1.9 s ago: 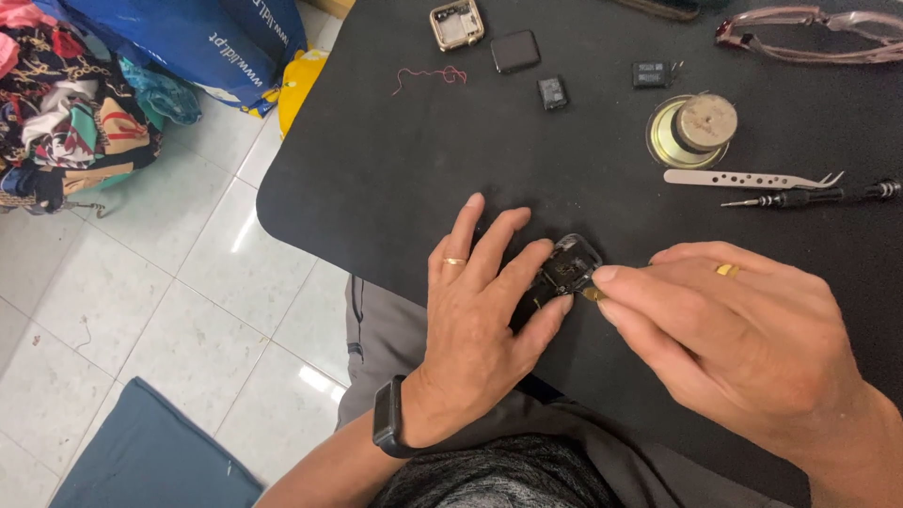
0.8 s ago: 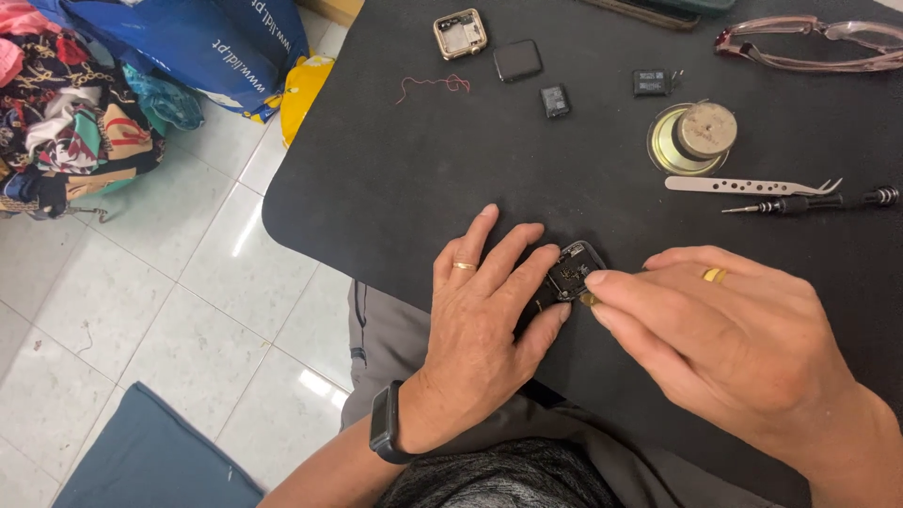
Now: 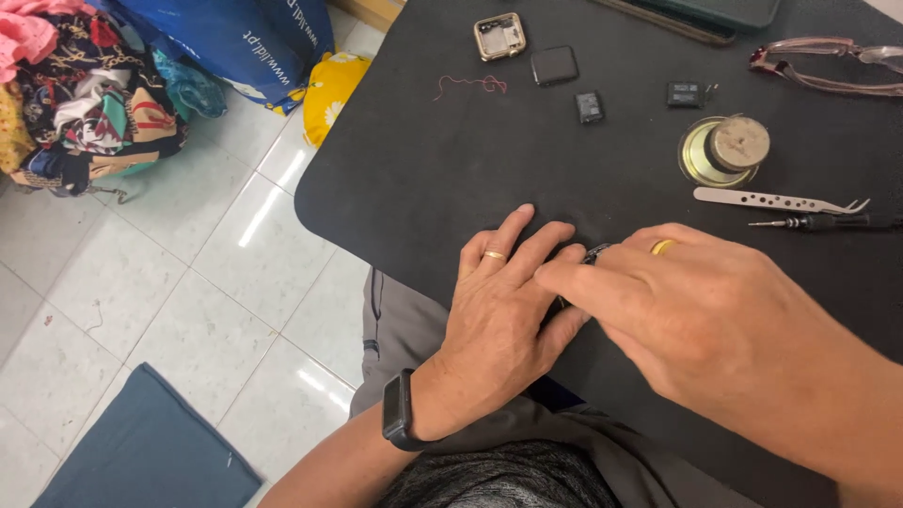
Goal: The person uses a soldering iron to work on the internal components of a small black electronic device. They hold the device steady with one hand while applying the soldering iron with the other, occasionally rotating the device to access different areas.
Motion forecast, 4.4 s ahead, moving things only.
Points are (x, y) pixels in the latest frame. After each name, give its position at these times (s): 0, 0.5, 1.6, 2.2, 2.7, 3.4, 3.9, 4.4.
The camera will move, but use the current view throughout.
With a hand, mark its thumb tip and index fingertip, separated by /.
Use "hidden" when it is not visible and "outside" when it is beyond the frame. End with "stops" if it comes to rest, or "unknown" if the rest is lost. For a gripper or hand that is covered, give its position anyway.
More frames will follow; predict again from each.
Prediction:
right hand: (609, 276)/(558, 290) (604, 285)/(584, 291) (609, 268)/(598, 298) (608, 267)/(583, 283) (624, 257)/(611, 300) (623, 300)/(560, 318) (649, 276)/(589, 301) (626, 290)/(591, 325)

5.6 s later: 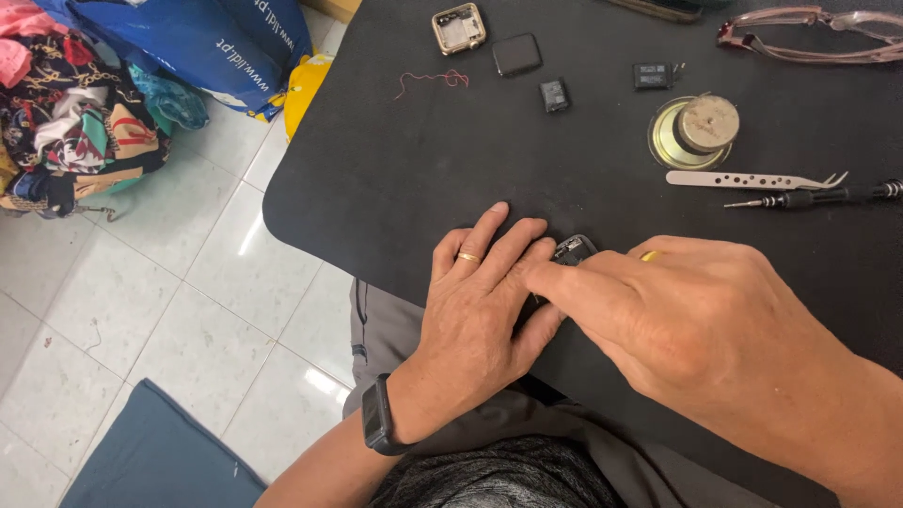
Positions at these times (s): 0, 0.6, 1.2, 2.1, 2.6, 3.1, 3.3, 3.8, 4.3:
open black smartwatch body: (571, 254) (574, 269) (569, 267) (547, 276) (574, 268) (568, 269) stops
gold precision screwdriver: hidden hidden (593, 244) (603, 226) (608, 216) (623, 217) (620, 217) (617, 217) (612, 223)
left hand: (565, 293)/(548, 246) (575, 291)/(560, 243) (579, 293)/(548, 246) (579, 288)/(547, 249) (531, 275)/(542, 216) (584, 299)/(550, 240) (570, 300)/(538, 232) (584, 296)/(535, 252) (590, 293)/(538, 251)
right hand: (582, 275)/(540, 283) (605, 245)/(597, 237) (580, 237)/(578, 219) (555, 207)/(573, 255) (587, 219)/(561, 183) (586, 213)/(575, 173) (582, 211)/(577, 181) (581, 203)/(578, 181) (566, 200)/(589, 198)

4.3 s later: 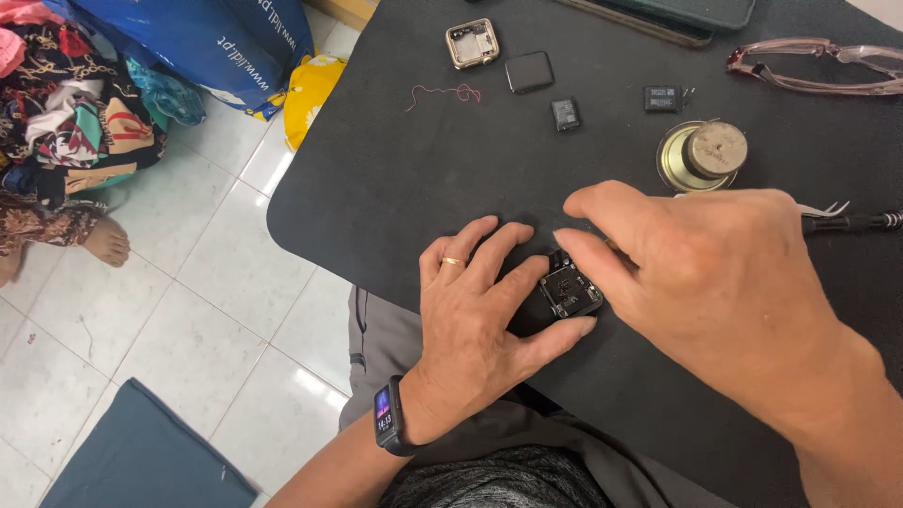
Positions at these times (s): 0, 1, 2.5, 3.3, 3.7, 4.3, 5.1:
gold precision screwdriver: (617, 247) (628, 228) hidden (615, 237) (614, 241) (612, 248) (618, 241)
right hand: (571, 222)/(594, 222) (593, 233)/(584, 202) (607, 247)/(561, 223) (597, 239)/(573, 205) (600, 249)/(542, 213) (610, 251)/(563, 222) (602, 243)/(574, 205)

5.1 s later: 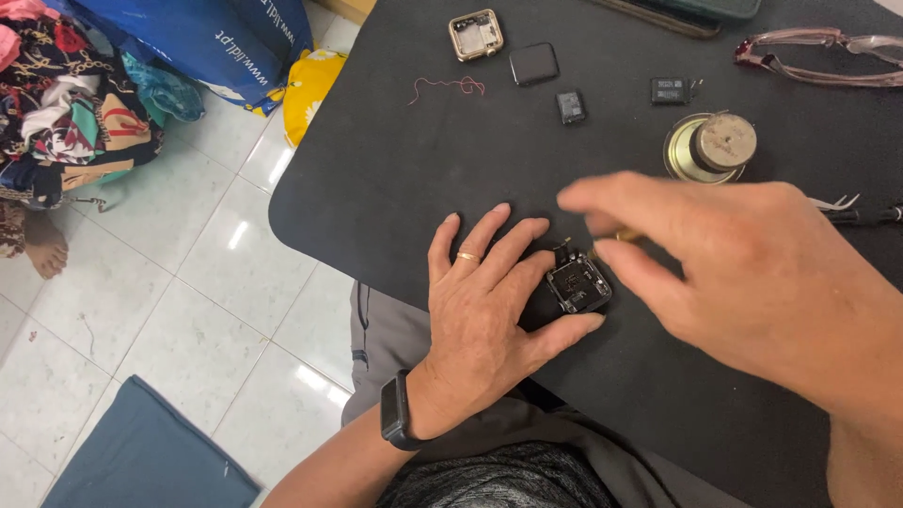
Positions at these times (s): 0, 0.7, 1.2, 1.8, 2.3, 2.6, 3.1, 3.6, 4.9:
gold precision screwdriver: (625, 236) hidden hidden (624, 230) (640, 214) (669, 223) (687, 243) (676, 254) (667, 257)
left hand: (601, 315)/(547, 267) (602, 316)/(547, 268) (602, 317)/(547, 266) (605, 315)/(553, 261) (605, 312)/(556, 255) (614, 305)/(563, 249) (617, 304)/(573, 250) (618, 302)/(570, 238) (618, 300)/(567, 235)
right hand: (609, 238)/(581, 200) (586, 222)/(571, 199) (607, 249)/(554, 219) (614, 231)/(585, 205) (602, 225)/(594, 184) (644, 212)/(650, 182) (660, 212)/(667, 183) (645, 225)/(646, 209) (637, 230)/(639, 212)

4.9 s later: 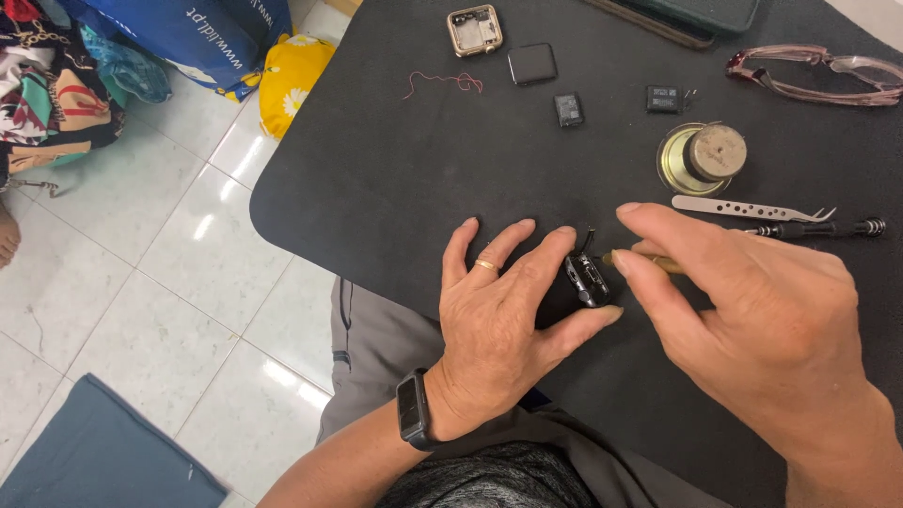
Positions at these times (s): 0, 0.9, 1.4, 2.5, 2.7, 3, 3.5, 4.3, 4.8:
left hand: (617, 306)/(567, 239) (628, 293)/(582, 229) (597, 295)/(578, 257) (574, 294)/(589, 244) (572, 295)/(597, 238) (573, 296)/(597, 235) (565, 298)/(590, 215) (565, 297)/(591, 220) (572, 299)/(587, 218)
right hand: (636, 235)/(640, 219) (624, 231)/(583, 197) (673, 247)/(602, 249) (638, 246)/(620, 271) (608, 217)/(642, 245) (605, 219)/(622, 221) (635, 198)/(655, 259) (632, 214)/(632, 256) (602, 240)/(586, 227)

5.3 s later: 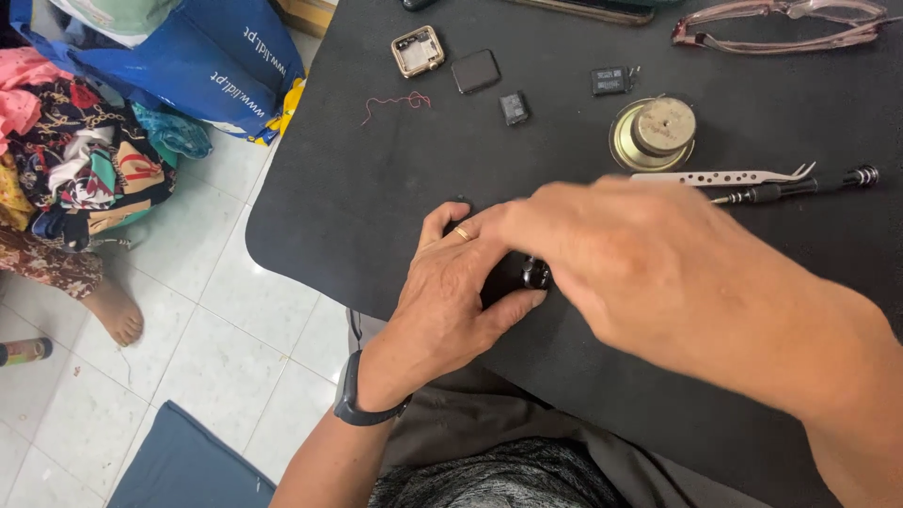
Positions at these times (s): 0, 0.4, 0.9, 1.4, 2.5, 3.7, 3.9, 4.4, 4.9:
left hand: (536, 288)/(529, 249) (536, 288)/(540, 228) (537, 292)/(536, 213) (533, 293)/(532, 200) (531, 290)/(540, 249) (533, 290)/(531, 247) (534, 295)/(540, 211) (538, 292)/(545, 225) (518, 284)/(545, 225)
right hand: (567, 240)/(485, 241) (564, 239)/(496, 230) (564, 220)/(537, 224) (550, 205)/(540, 196) (563, 228)/(510, 235) (582, 245)/(495, 222) (551, 206)/(531, 213) (562, 203)/(542, 228) (564, 221)/(536, 217)

